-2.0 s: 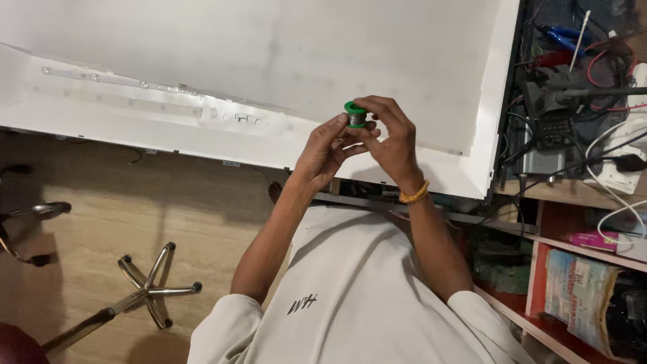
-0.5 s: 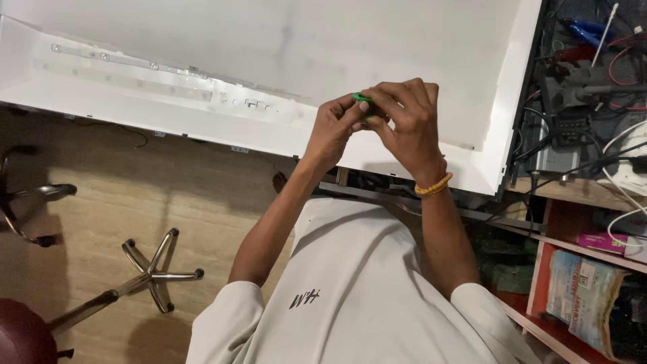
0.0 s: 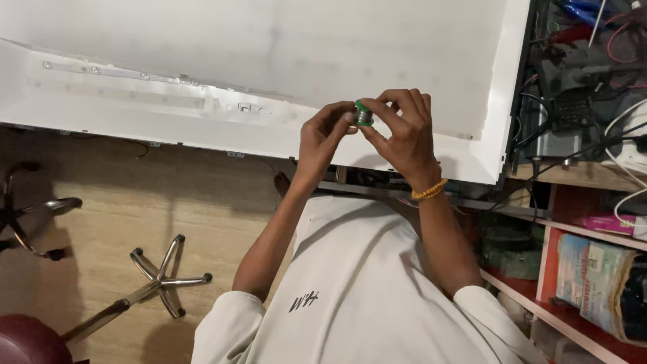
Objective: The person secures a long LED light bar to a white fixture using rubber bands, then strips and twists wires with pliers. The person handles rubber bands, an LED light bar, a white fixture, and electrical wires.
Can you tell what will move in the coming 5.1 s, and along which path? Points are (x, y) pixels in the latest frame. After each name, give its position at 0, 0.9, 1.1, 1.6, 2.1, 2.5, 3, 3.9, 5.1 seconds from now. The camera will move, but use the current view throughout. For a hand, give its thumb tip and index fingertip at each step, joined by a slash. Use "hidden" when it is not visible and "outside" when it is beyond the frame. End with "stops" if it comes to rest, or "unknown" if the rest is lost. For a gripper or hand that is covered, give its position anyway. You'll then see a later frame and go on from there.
green solder wire spool: (363, 113) (415, 129) (439, 106) hidden hidden hidden hidden hidden hidden
blue-handled cutting pliers: (580, 10) (580, 10) (580, 10) (580, 10) (580, 10) (580, 10) (485, 61) (311, 154) (311, 160)
left hand: (351, 115)/(356, 104) (405, 145)/(409, 134) (392, 151)/(394, 142) (325, 168)/(325, 165) (302, 172)/(302, 173) (272, 203)/(273, 205) (315, 187)/(316, 186) (303, 148)/(311, 147) (318, 148)/(329, 145)
right hand: (359, 123)/(363, 101) (395, 141)/(410, 119) (425, 117)/(441, 101) (519, 36)/(518, 32) (503, 41)/(505, 42) (513, 35)/(512, 40) outside (496, 50)/(496, 55) unknown

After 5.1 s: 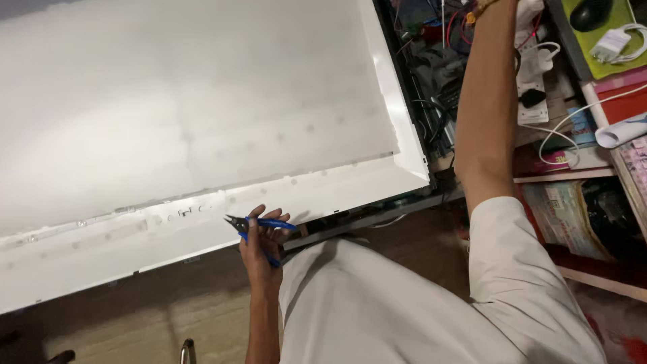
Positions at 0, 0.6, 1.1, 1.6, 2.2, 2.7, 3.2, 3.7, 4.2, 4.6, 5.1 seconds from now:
blue-handled cutting pliers: (253, 230) (282, 114) (176, 218) (178, 245) (229, 166) (263, 169) (296, 132) (286, 161) (318, 204) (283, 186) (276, 187)
thin wire bundle with white connector: hidden (288, 79) (251, 142) (292, 143) (181, 191) (182, 206) (185, 223) (189, 237) (183, 236) (191, 237) (193, 234)
left hand: (251, 218)/(265, 207) (274, 138)/(276, 123) (178, 225)/(191, 225) (163, 253)/(164, 236) (158, 222)/(185, 213) (205, 233)/(192, 214) (191, 239)/(200, 230) (192, 239)/(194, 225) (182, 240)/(190, 231) (188, 243)/(187, 229) (189, 242)/(187, 228)

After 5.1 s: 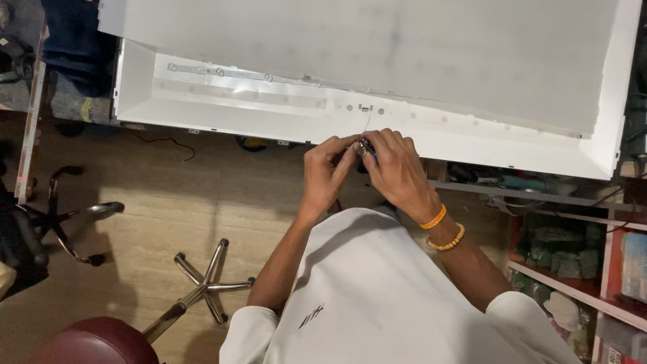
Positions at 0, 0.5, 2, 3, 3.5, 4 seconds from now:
blue-handled cutting pliers: (369, 151) (370, 168) (363, 170) (361, 157) (369, 164) (368, 165)
thin wire bundle with white connector: (361, 141) (357, 150) (351, 156) (349, 142) (360, 147) (359, 147)
left hand: (355, 146)/(358, 133) (355, 156)/(352, 165) (349, 161)/(351, 151) (346, 138)/(345, 141) (350, 153)/(360, 142) (353, 156)/(359, 143)
right hand: (365, 154)/(365, 138) (358, 166)/(361, 166) (353, 166)/(354, 158) (349, 145)/(354, 152) (360, 165)/(359, 154) (356, 162)/(360, 156)

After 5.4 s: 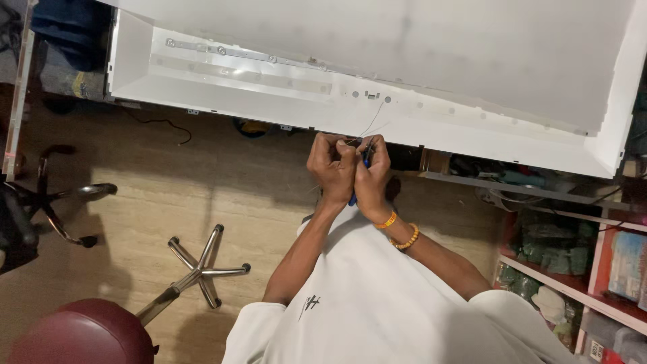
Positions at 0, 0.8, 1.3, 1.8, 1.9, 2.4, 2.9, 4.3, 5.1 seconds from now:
blue-handled cutting pliers: (365, 162) (374, 155) (373, 153) (336, 174) (339, 185) (435, 146) (524, 227) (328, 168) (305, 158)
thin wire bundle with white connector: (356, 143) (341, 140) (345, 145) (321, 151) (312, 154) (352, 139) (440, 175) (325, 136) (311, 140)
left hand: (342, 141)/(341, 144) (331, 141)/(334, 139) (336, 155)/(338, 150) (259, 100)/(277, 93) (225, 83)/(245, 72) (266, 133)/(271, 124) (360, 151)/(385, 157) (321, 149)/(333, 151) (295, 138)/(308, 149)
right hand: (352, 149)/(361, 154) (348, 141)/(350, 135) (354, 141)/(355, 138) (319, 186)/(309, 175) (312, 189)/(311, 187) (480, 77)/(457, 112) (630, 198)/(616, 214) (328, 157)/(329, 143) (373, 76)/(369, 75)

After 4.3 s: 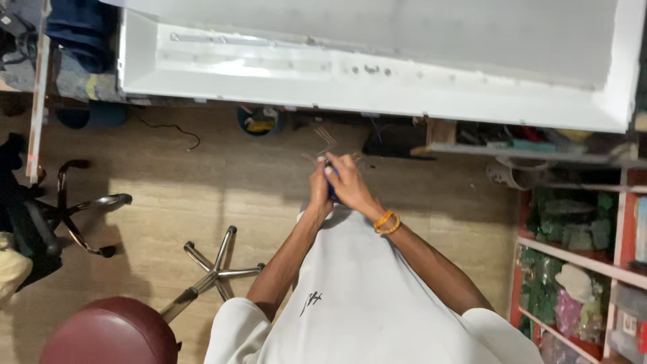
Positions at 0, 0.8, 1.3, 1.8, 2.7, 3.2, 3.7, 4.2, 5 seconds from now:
blue-handled cutting pliers: (331, 180) (307, 170) (311, 188) (360, 158) (494, 174) (467, 179) (452, 177) (455, 201) (466, 198)
thin wire bundle with white connector: (326, 148) (312, 152) (308, 173) (348, 139) (387, 140) (396, 161) (397, 166) (410, 174) (425, 178)
left hand: (322, 161)/(335, 162) (296, 152)/(309, 161) (292, 167)/(305, 178) (347, 157)/(359, 158) (388, 160)/(396, 141) (408, 177)/(406, 165) (408, 181)/(405, 170) (413, 182)/(413, 181) (434, 195)/(431, 199)
right hand: (329, 170)/(329, 155) (369, 86)/(364, 84) (339, 113)/(337, 110) (356, 197)/(363, 168) (496, 191)/(476, 154) (436, 187)/(449, 174) (425, 190)/(435, 173) (425, 196)/(443, 189) (445, 191)/(460, 186)

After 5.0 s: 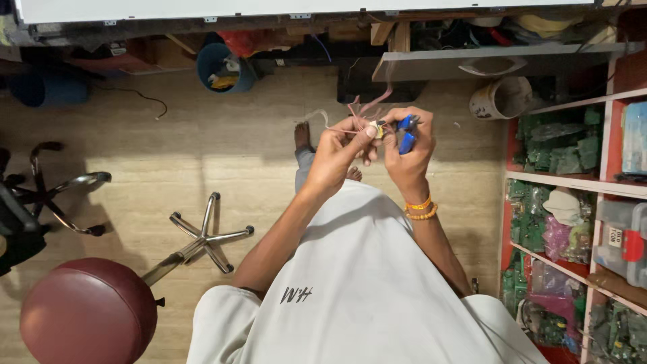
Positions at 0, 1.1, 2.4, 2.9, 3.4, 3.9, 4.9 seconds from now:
blue-handled cutting pliers: (407, 130) (463, 95) (326, 104) (343, 90) (358, 102) (351, 121) (346, 127)
thin wire bundle with white connector: (363, 115) (350, 95) (288, 124) (284, 108) (297, 107) (288, 105) (295, 106)
left hand: (371, 131)/(372, 137) (361, 113)/(366, 111) (295, 135)/(297, 134) (300, 120)/(304, 117) (311, 117)/(316, 111) (308, 116)/(310, 115) (312, 117)/(314, 116)
right hand: (387, 127)/(399, 119) (426, 110)/(442, 91) (312, 116)/(313, 106) (320, 114)/(326, 96) (325, 120)/(337, 101) (339, 134)/(347, 111) (343, 136)/(342, 112)

